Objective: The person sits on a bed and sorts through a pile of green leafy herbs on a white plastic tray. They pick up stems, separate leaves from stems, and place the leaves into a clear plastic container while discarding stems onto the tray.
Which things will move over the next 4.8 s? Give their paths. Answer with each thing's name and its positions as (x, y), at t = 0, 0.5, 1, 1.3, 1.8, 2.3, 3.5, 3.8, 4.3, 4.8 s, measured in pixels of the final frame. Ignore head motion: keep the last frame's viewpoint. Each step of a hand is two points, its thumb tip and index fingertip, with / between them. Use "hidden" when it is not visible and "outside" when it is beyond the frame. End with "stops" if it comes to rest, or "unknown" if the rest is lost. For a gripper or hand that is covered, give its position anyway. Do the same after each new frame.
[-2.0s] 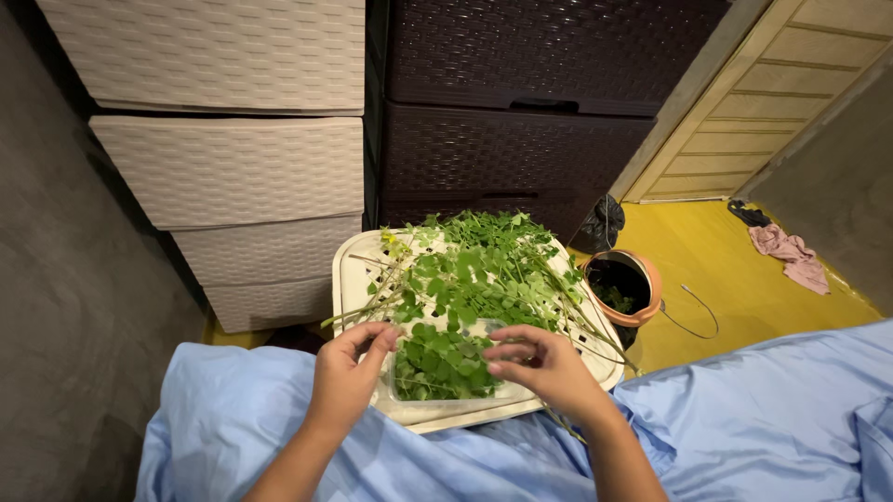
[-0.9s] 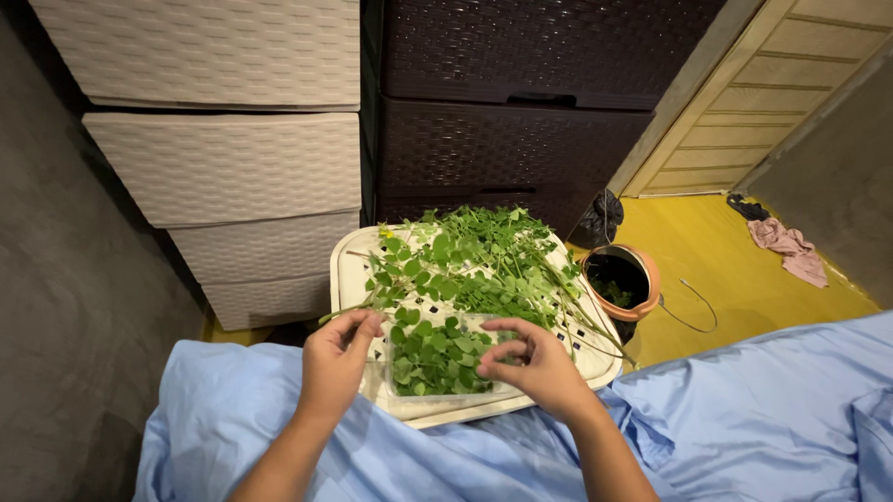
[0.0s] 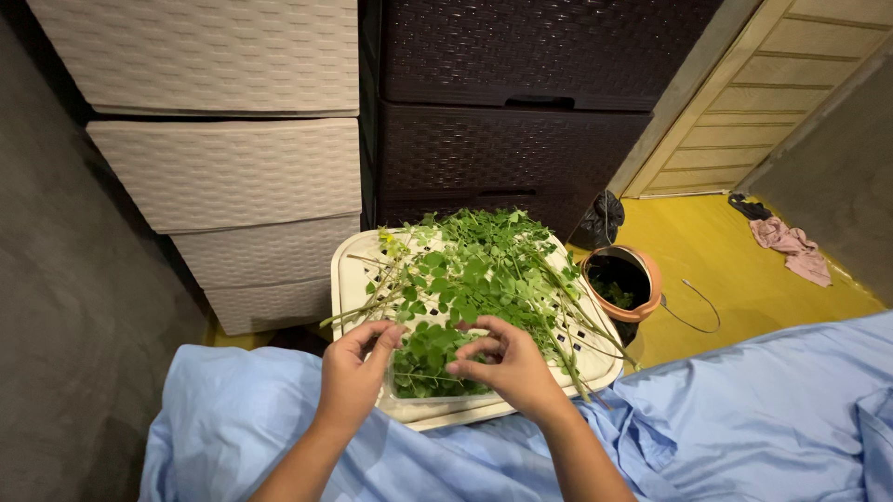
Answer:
leafy green herb sprig: (446, 300) (458, 309) (454, 304) (459, 311) (457, 314) (456, 313) (465, 319) (460, 318) (479, 361) (485, 412)
left hand: (395, 332)/(400, 332) (409, 336)/(411, 335) (405, 333)/(407, 332) (409, 336)/(411, 336) (409, 338)/(411, 336) (412, 341)/(413, 338) (420, 347)/(417, 345) (412, 342)/(411, 338) (414, 358)/(417, 367) (433, 386)/(423, 388)
right hand: (451, 368)/(461, 325) (464, 348)/(475, 312) (473, 349)/(483, 315) (450, 363)/(488, 314) (460, 354)/(472, 313) (468, 344)/(484, 306) (449, 363)/(480, 311) (456, 377)/(476, 318) (558, 302)/(499, 301) (476, 356)/(469, 332)

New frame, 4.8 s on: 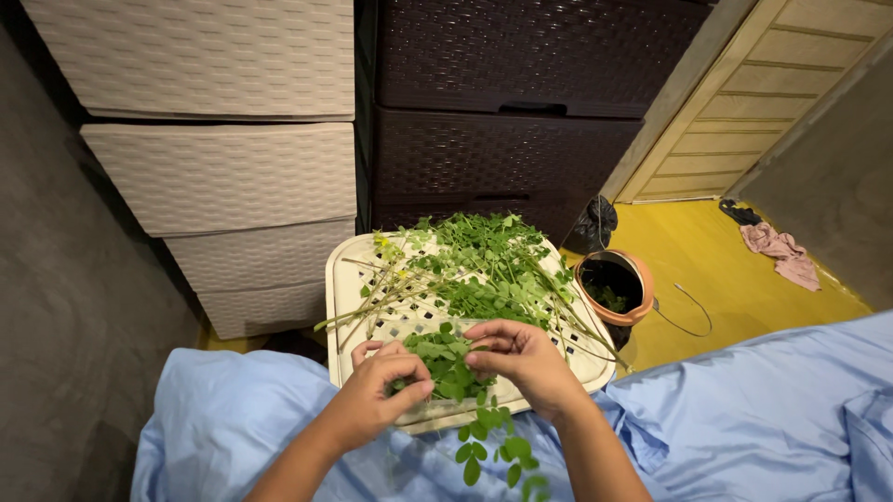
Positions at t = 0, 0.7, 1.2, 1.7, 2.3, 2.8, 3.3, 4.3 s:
leafy green herb sprig: (483, 416) (474, 405) (473, 401) (470, 402) (473, 405) (475, 406) (472, 398) (468, 414)
left hand: (431, 390)/(421, 392) (428, 376)/(421, 380) (423, 371)/(417, 374) (422, 374)/(415, 376) (428, 379)/(420, 382) (430, 380)/(421, 385) (426, 373)/(422, 374) (426, 372)/(423, 380)
right hand: (474, 360)/(467, 336) (478, 348)/(475, 322) (468, 365)/(465, 325) (487, 350)/(484, 318) (476, 335)/(471, 315) (476, 325)/(478, 301) (467, 368)/(466, 325) (467, 357)/(467, 318)

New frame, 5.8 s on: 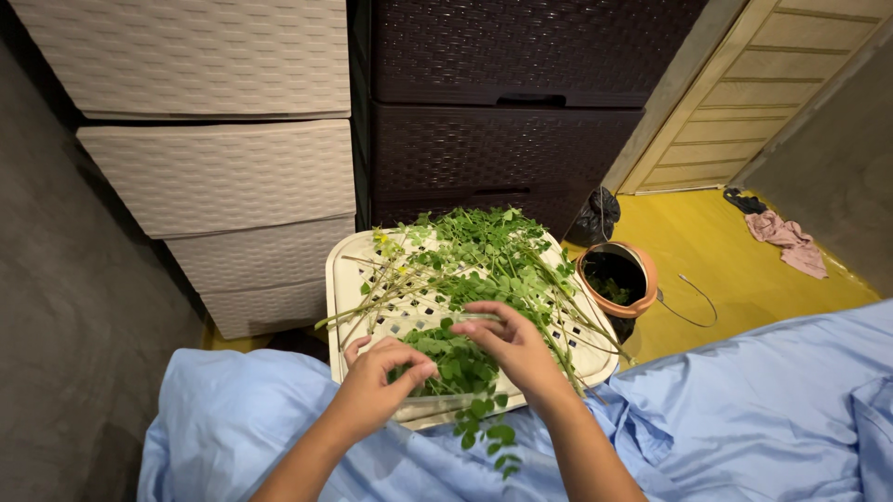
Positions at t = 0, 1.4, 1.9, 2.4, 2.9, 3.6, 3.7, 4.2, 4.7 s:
leafy green herb sprig: (474, 409) (480, 406) (463, 364) (468, 376) stops
left hand: (430, 371)/(429, 375) (429, 364)/(427, 366) (417, 354)/(421, 352) (441, 377)/(435, 370) (437, 380)/(435, 372) (436, 378)/(431, 377) (434, 378)/(430, 376) (439, 380)/(436, 379) (434, 374)/(430, 373)
right hand: (469, 328)/(466, 309) (453, 366)/(452, 318) (481, 365)/(479, 320) (472, 369)/(472, 321) (481, 344)/(479, 326) (488, 333)/(496, 310) (492, 326)/(498, 304) (467, 341)/(473, 310) (464, 358)/(466, 319)

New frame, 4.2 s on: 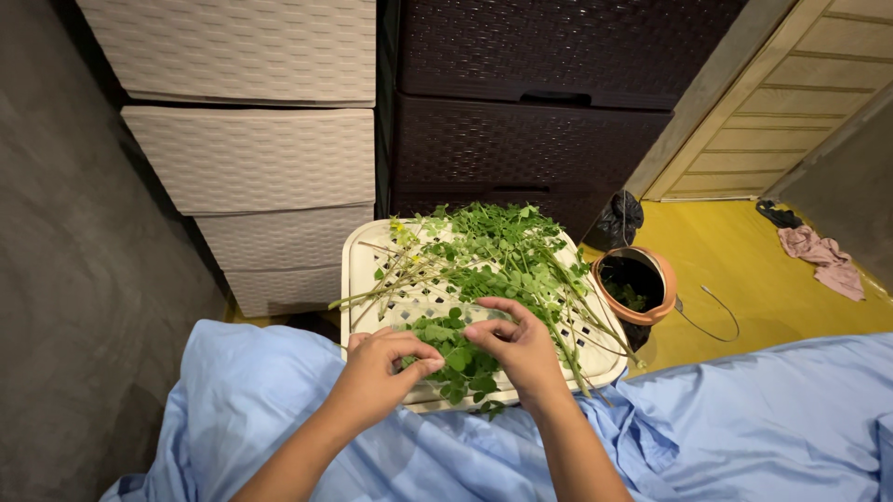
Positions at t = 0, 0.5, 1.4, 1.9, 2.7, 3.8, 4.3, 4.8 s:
leafy green herb sprig: (467, 376) (465, 371) (462, 384) (466, 383) (449, 359) (443, 363) (443, 363) (439, 355)
left hand: (439, 367)/(436, 367) (434, 361)/(431, 361) (440, 370)/(436, 370) (442, 368)/(439, 368) (421, 345)/(414, 339) (422, 352)/(415, 349) (423, 353)/(416, 350) (415, 347)/(409, 343)
right hand: (469, 332)/(478, 302) (465, 348)/(470, 311) (463, 365)/(462, 313) (458, 353)/(458, 309) (477, 358)/(475, 319) (481, 332)/(490, 292) (473, 345)/(476, 311) (480, 352)/(480, 316)

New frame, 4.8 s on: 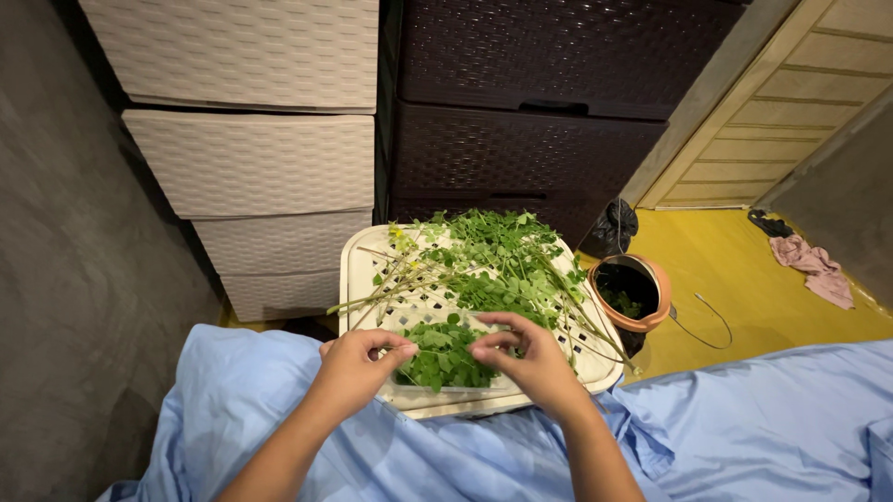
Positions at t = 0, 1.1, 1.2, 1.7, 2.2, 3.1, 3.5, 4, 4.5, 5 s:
leafy green herb sprig: (437, 360) (421, 347) (423, 347) (414, 339) (415, 340) (434, 344) (426, 340) (425, 337) (435, 342) (438, 340)
left hand: (413, 351)/(406, 347) (398, 338)/(390, 334) (402, 338)/(395, 333) (394, 330)/(387, 324) (395, 333)/(388, 329) (413, 341)/(407, 337) (405, 337)/(399, 333) (402, 334)/(396, 332) (416, 341)/(410, 338) (421, 335)/(413, 331)
right hand: (478, 356)/(477, 321) (495, 344)/(497, 309) (489, 351)/(491, 315) (493, 357)/(496, 315) (490, 362)/(491, 319) (469, 368)/(472, 317) (474, 366)/(477, 317) (473, 366)/(478, 316) (464, 362)/(470, 310) (451, 373)/(459, 320)

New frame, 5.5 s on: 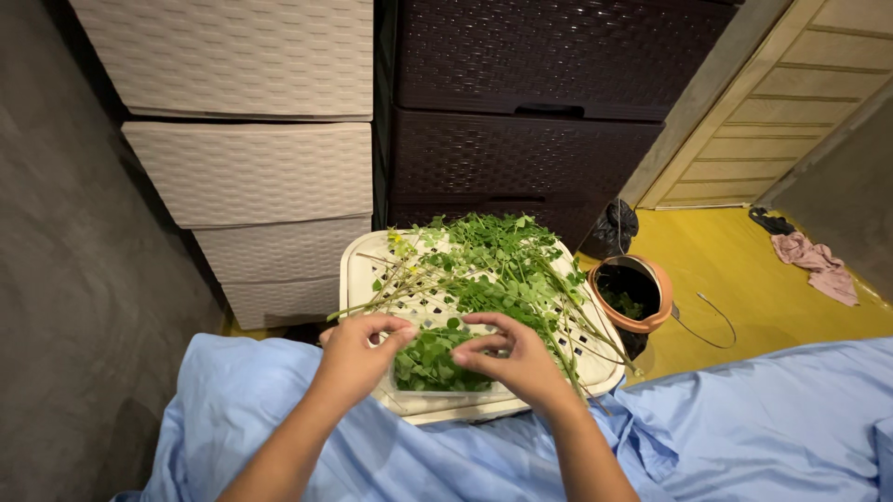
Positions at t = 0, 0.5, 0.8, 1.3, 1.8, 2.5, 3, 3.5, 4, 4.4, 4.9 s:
leafy green herb sprig: (431, 336) (436, 337) (440, 340) (442, 339) (434, 337) (420, 287) hidden hidden hidden hidden hidden
left hand: (414, 333)/(408, 329) (416, 337)/(412, 333) (427, 337)/(420, 333) (428, 339)/(422, 336) (423, 340)/(417, 335) (420, 290)/(413, 291) (457, 252)/(438, 225) (471, 305)/(472, 293) (570, 305)/(558, 303) (565, 316)/(555, 312) (545, 313)/(545, 317)
right hand: (461, 362)/(465, 321) (466, 357)/(470, 314) (446, 370)/(446, 322) (458, 356)/(462, 313) (465, 358)/(468, 314) (465, 358)/(470, 319) (422, 362)/(439, 311) (555, 327)/(565, 329) (577, 311)/(579, 304) (575, 312)/(580, 303) (562, 312)/(556, 314)

